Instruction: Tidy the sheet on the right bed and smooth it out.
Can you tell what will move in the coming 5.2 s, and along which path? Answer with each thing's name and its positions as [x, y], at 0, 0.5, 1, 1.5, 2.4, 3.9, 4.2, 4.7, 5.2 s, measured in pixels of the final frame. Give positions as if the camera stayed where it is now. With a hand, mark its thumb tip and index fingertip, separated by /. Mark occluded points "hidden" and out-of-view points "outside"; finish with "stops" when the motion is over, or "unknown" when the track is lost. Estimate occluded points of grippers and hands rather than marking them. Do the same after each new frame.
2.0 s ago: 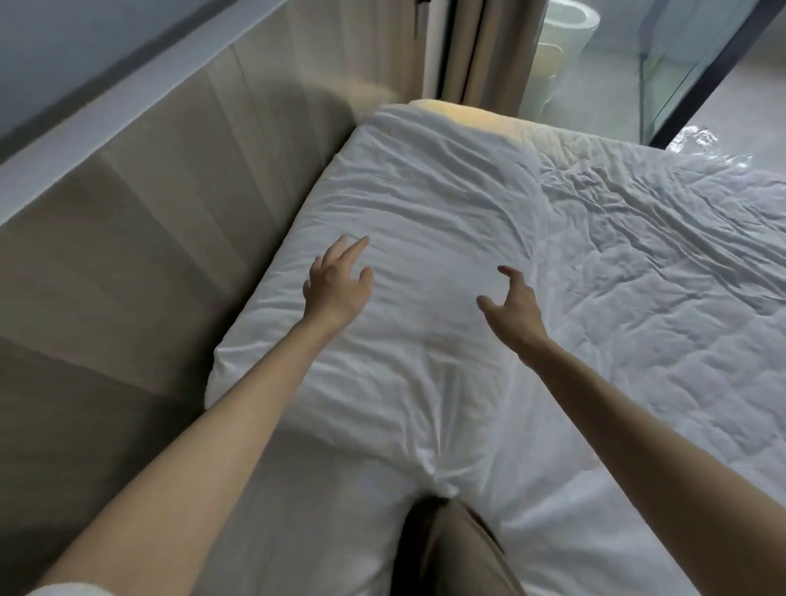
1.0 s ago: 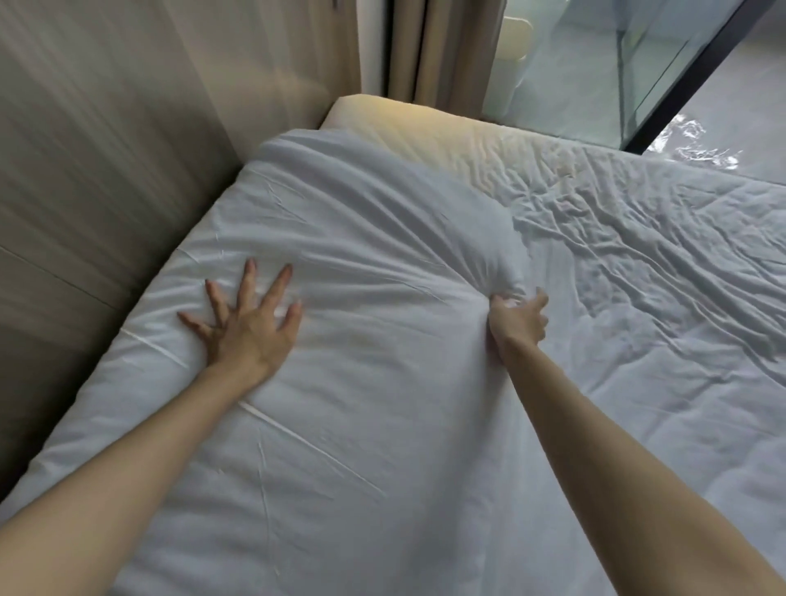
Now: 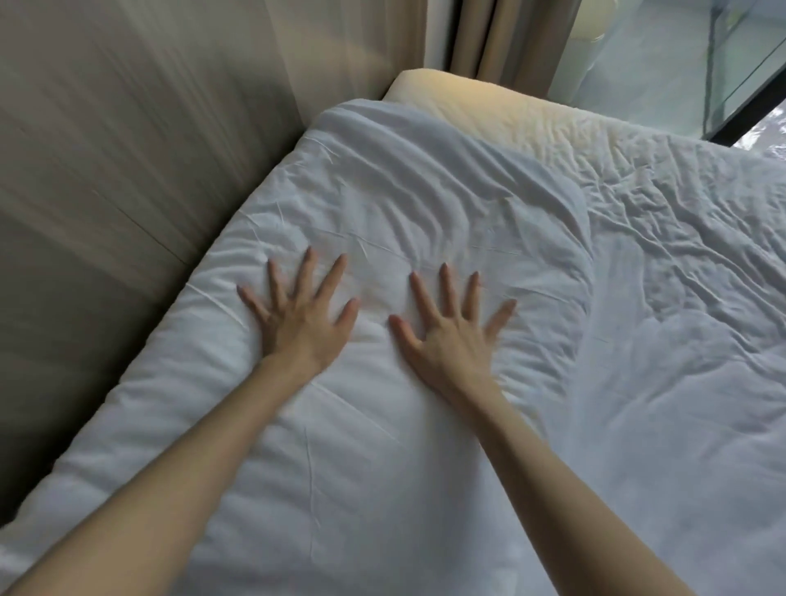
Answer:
wrinkled white pillow: [362, 332] [311, 499] [284, 583] [308, 505] hidden hidden hidden hidden hidden
left hand: [358, 295]/[340, 249] [246, 551]/[212, 481] outside outside/[157, 541] unknown
right hand: [394, 314]/[418, 268] outside/[362, 493] outside outside unknown

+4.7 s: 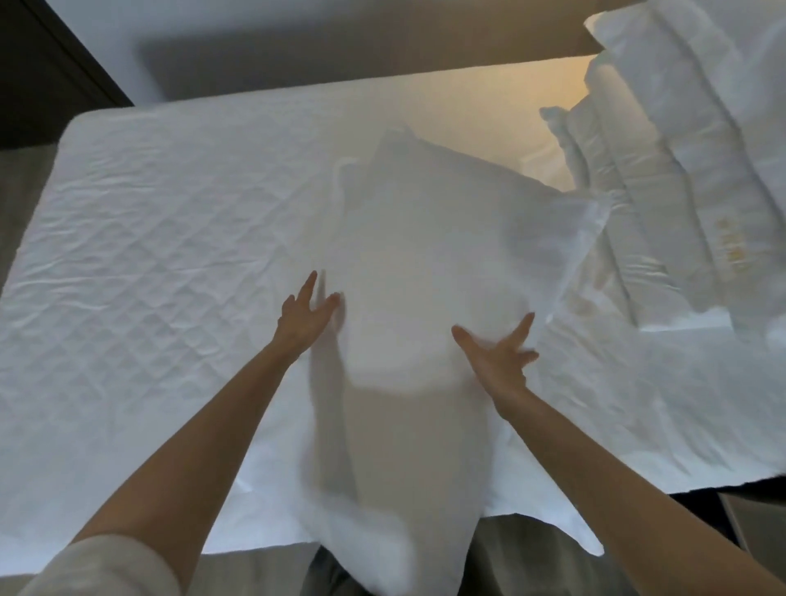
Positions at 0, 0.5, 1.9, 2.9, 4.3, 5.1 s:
white pillow with flanged edges: [424, 338] [414, 338] outside hidden hidden hidden
left hand: [344, 289]/[313, 273] [360, 273]/[326, 260] outside unknown

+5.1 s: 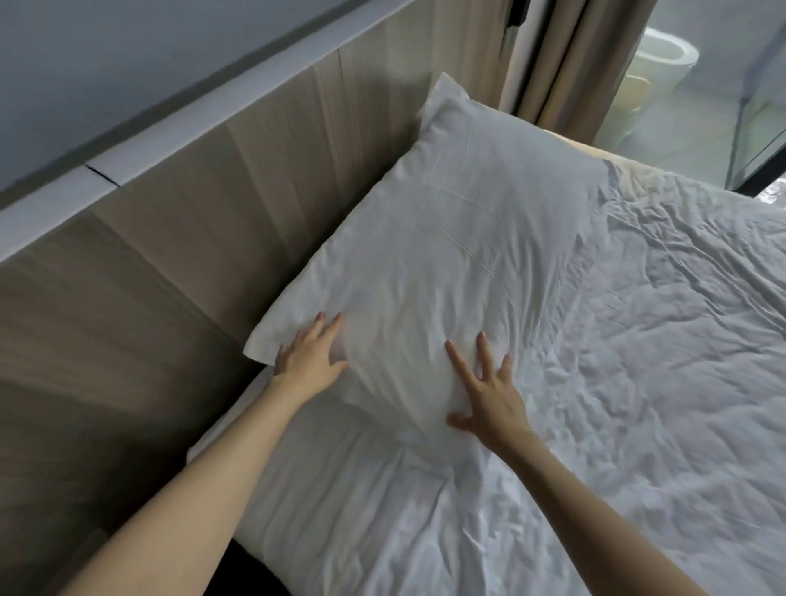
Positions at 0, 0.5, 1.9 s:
white pillow with flanged edges: [442, 264] [422, 401] hidden
left hand: [349, 358]/[338, 309] [281, 522]/[243, 425] unknown
right hand: [447, 418]/[453, 340] [386, 536]/[390, 438] unknown

